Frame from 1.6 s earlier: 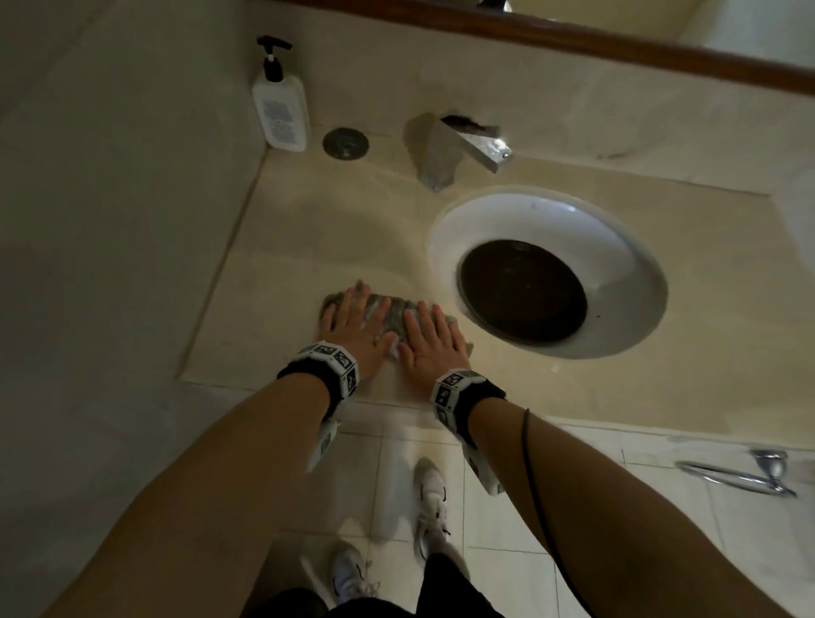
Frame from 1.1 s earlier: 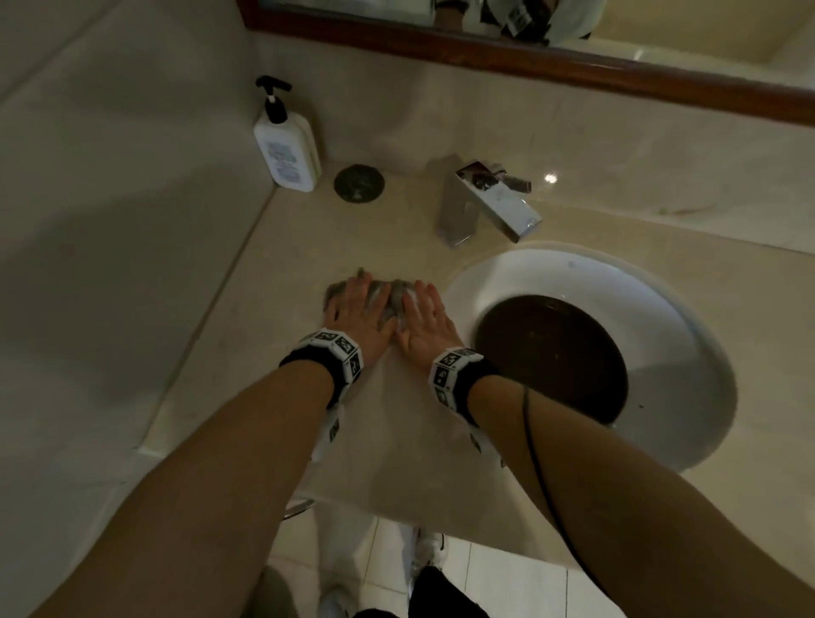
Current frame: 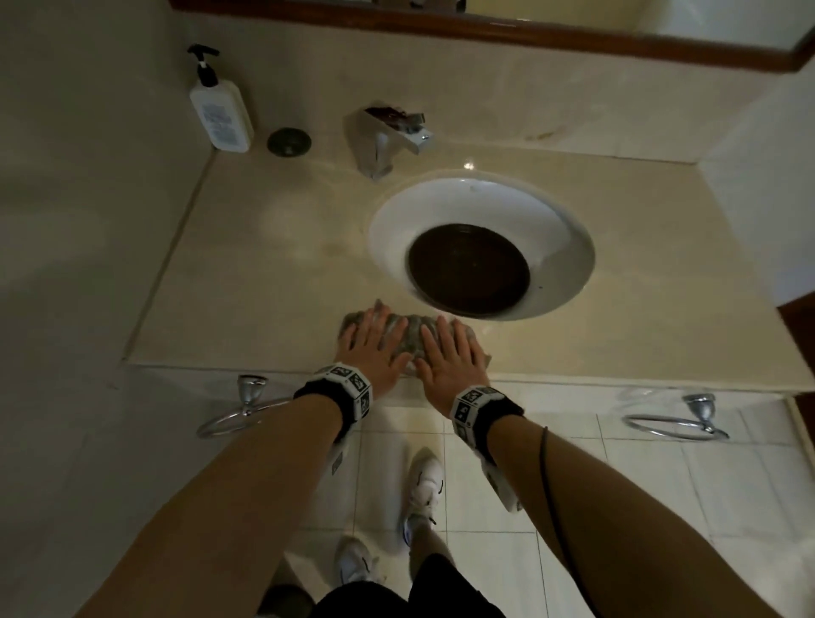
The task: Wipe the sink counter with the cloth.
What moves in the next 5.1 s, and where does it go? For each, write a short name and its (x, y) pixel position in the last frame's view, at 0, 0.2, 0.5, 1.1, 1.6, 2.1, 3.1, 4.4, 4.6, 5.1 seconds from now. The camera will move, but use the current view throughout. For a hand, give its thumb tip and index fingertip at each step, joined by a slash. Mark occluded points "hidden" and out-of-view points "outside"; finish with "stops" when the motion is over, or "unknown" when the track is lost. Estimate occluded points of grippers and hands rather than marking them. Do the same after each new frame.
gray cleaning cloth: (411, 338) (444, 340) (484, 320) (410, 315) (389, 331) (489, 334) (575, 328) (637, 255) (636, 259) (653, 317)
left hand: (406, 352)/(399, 316) (438, 354)/(432, 318) (480, 332)/(477, 302) (404, 328)/(395, 296) (388, 345)/(378, 311) (488, 349)/(479, 313) (570, 332)/(560, 299) (632, 261)/(626, 235) (632, 271)/(629, 243) (650, 326)/(645, 296)
right hand: (418, 357)/(426, 325) (451, 358)/(458, 326) (489, 338)/(494, 310) (413, 335)/(417, 305) (401, 346)/(403, 316) (496, 341)/(505, 316) (584, 331)/(589, 306) (642, 262)/(639, 241) (642, 265)/(640, 243) (659, 327)/(657, 301)

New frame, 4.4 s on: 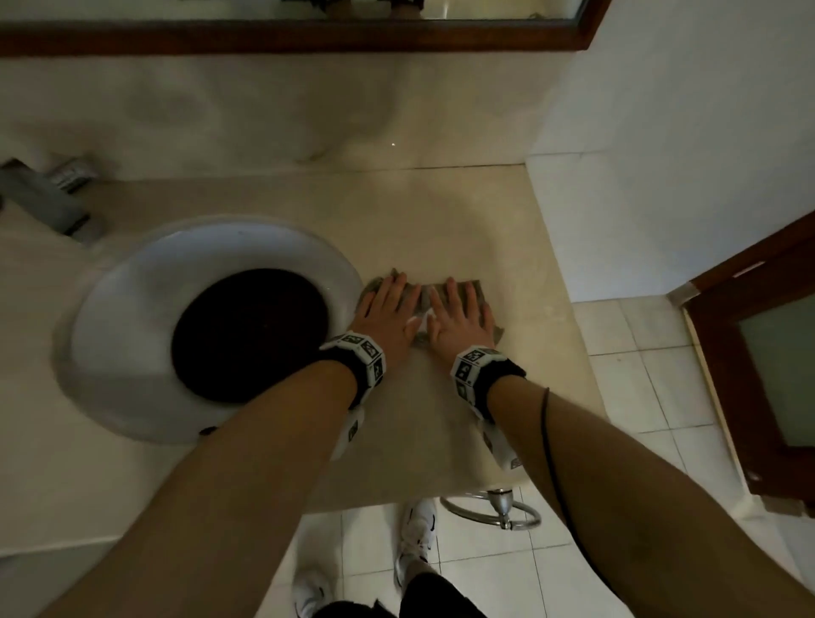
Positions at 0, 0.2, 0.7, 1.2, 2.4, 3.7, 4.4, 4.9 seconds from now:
gray cleaning cloth: (427, 307) (424, 313) (430, 396) (494, 414) (526, 345) (536, 293) (474, 313) (436, 349)
left hand: (417, 318)/(415, 281) (417, 331)/(416, 292) (420, 414)/(421, 369) (489, 435)/(495, 389) (527, 363)/(528, 325) (544, 311)/(542, 277) (469, 327)/(463, 288) (429, 363)/(425, 322)
right hand: (430, 317)/(433, 286) (426, 323)/(432, 289) (436, 410)/(440, 371) (501, 428)/(512, 388) (538, 357)/(546, 322) (541, 316)/(559, 281) (481, 325)/(482, 290) (439, 358)/(451, 322)

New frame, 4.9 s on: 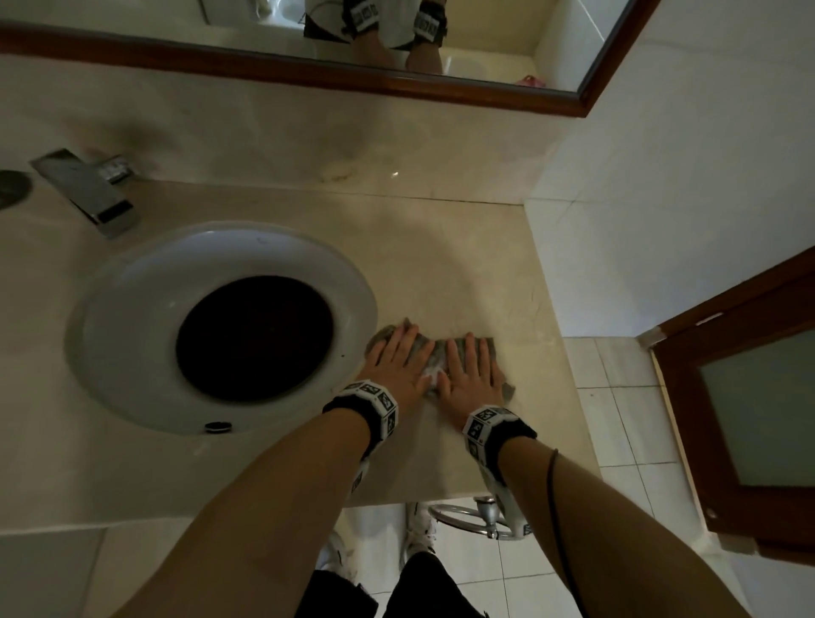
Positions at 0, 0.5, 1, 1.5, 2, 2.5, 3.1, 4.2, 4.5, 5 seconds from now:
gray cleaning cloth: (438, 362) (444, 295) (444, 252) (456, 304) (486, 338) (506, 281) (470, 233) (424, 303) (429, 296) (433, 280)
left hand: (431, 374)/(429, 336) (441, 306)/(438, 274) (437, 263)/(432, 234) (451, 317)/(451, 286) (484, 350)/(480, 315) (507, 299)/(508, 269) (463, 246)/(463, 218) (418, 311)/(404, 274) (422, 287)/(392, 259) (416, 280)/(415, 253)
right hand: (440, 370)/(452, 338) (446, 302)/(451, 277) (448, 258)/(452, 236) (461, 311)/(465, 285) (489, 347)/(499, 320) (515, 292)/(517, 268) (472, 237)/(473, 217) (429, 307)/(442, 279) (433, 298)/(455, 280) (441, 305)/(438, 265)

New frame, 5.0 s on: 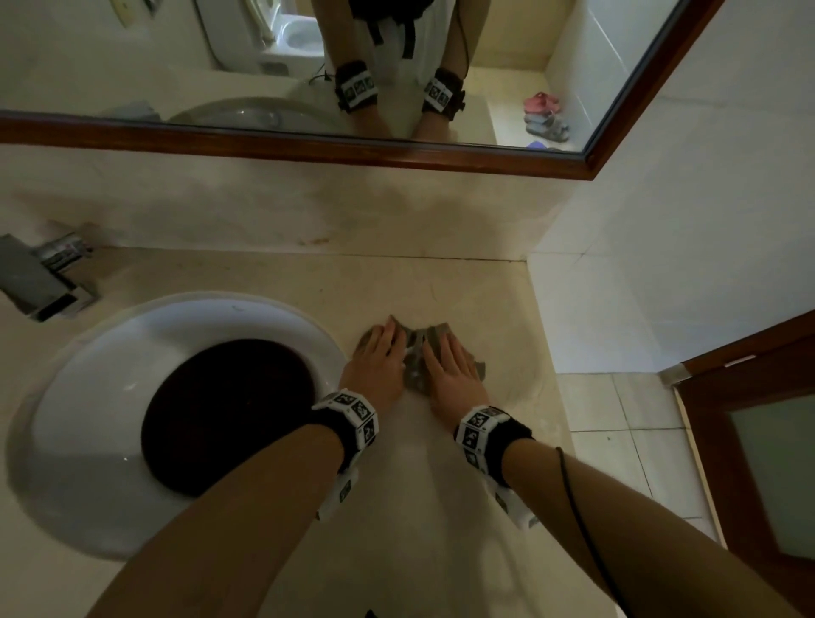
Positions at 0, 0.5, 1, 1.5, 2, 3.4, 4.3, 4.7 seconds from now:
gray cleaning cloth: (420, 357) (416, 336) (412, 279) (469, 275) (494, 282) (429, 389) (393, 281) (336, 273)
left hand: (400, 358)/(400, 325) (406, 359)/(403, 324) (406, 295)/(404, 266) (462, 288)/(465, 263) (494, 301)/(494, 274) (415, 410)/(423, 375) (388, 303)/(390, 273) (324, 286)/(328, 260)
right hand: (429, 385)/(426, 338) (419, 365)/(422, 329) (418, 300)/(417, 271) (478, 288)/(473, 269) (503, 305)/(507, 276) (426, 422)/(437, 382) (394, 304)/(402, 279) (336, 292)/(346, 266)

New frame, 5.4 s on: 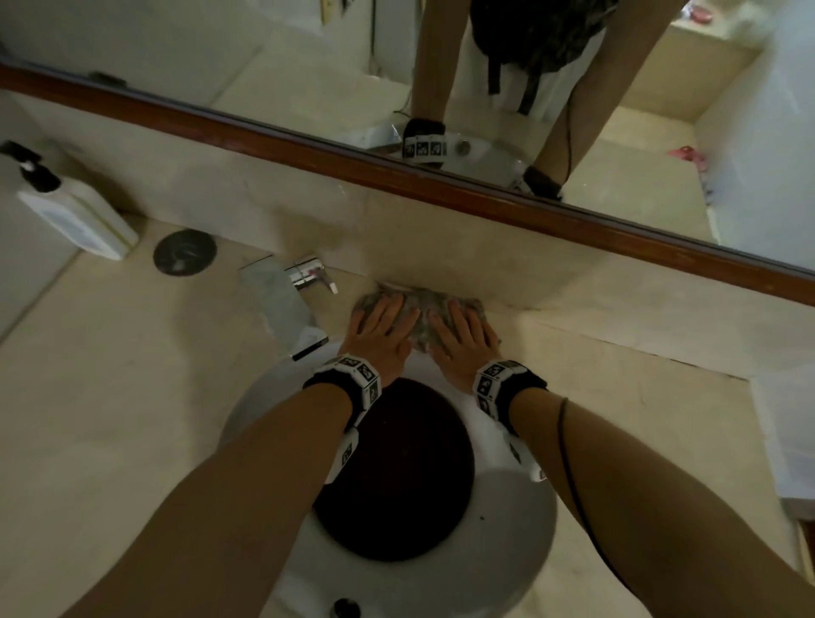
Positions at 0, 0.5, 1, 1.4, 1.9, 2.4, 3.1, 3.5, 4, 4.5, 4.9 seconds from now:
gray cleaning cloth: (422, 316) (484, 330) (596, 361) (621, 370) (597, 423) (587, 442) (517, 366) (434, 330) (351, 324) (286, 357) (234, 352)
left hand: (407, 336)/(414, 306) (470, 347)/(480, 318) (586, 378)/(596, 351) (613, 392)/(620, 364) (585, 436)/(595, 414) (567, 452)/(582, 425) (489, 383)/(513, 351) (405, 365)/(428, 322) (337, 362)/(339, 319) (284, 398)/(285, 343) (250, 383)/(246, 336)
right hand: (426, 341)/(433, 313) (490, 353)/(498, 323) (602, 380)/(609, 353) (619, 395)/(630, 366) (597, 448)/(606, 416) (588, 471)/(605, 439) (525, 389)/(531, 357) (445, 355)/(448, 321) (357, 365)/(362, 334) (325, 399)/(301, 341) (264, 412)/(257, 342)

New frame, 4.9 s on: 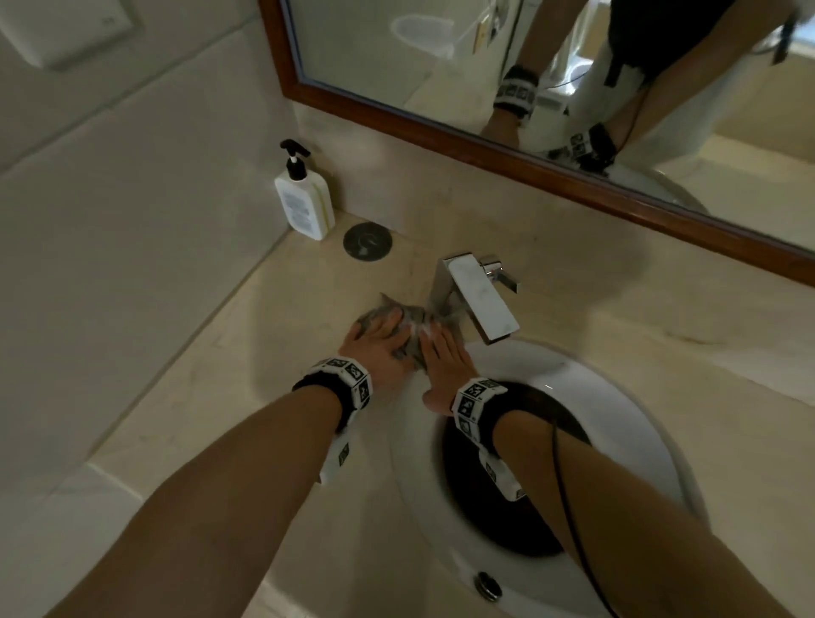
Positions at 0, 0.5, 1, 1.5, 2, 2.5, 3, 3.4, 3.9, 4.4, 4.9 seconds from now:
gray cleaning cloth: (406, 331) (395, 301) (419, 271) (419, 280) (404, 338) (421, 341) (437, 333) (452, 332) (527, 310) (498, 298) (545, 316)
left hand: (421, 361)/(414, 320) (406, 308)/(404, 278) (429, 303)/(438, 256) (420, 292)/(444, 267) (420, 360)/(427, 322) (416, 354)/(420, 323) (399, 343)/(416, 313) (409, 327)/(415, 294) (420, 299)/(420, 267) (419, 290)/(425, 263) (440, 305)/(438, 264)
right hand: (425, 389)/(425, 327) (409, 371)/(423, 321) (460, 370)/(473, 322) (467, 371)/(476, 319) (452, 385)/(462, 327) (429, 377)/(434, 350) (423, 353)/(449, 328) (432, 329)/(464, 310) (493, 329)/(508, 294) (480, 325)/(471, 287) (522, 329)/(516, 308)

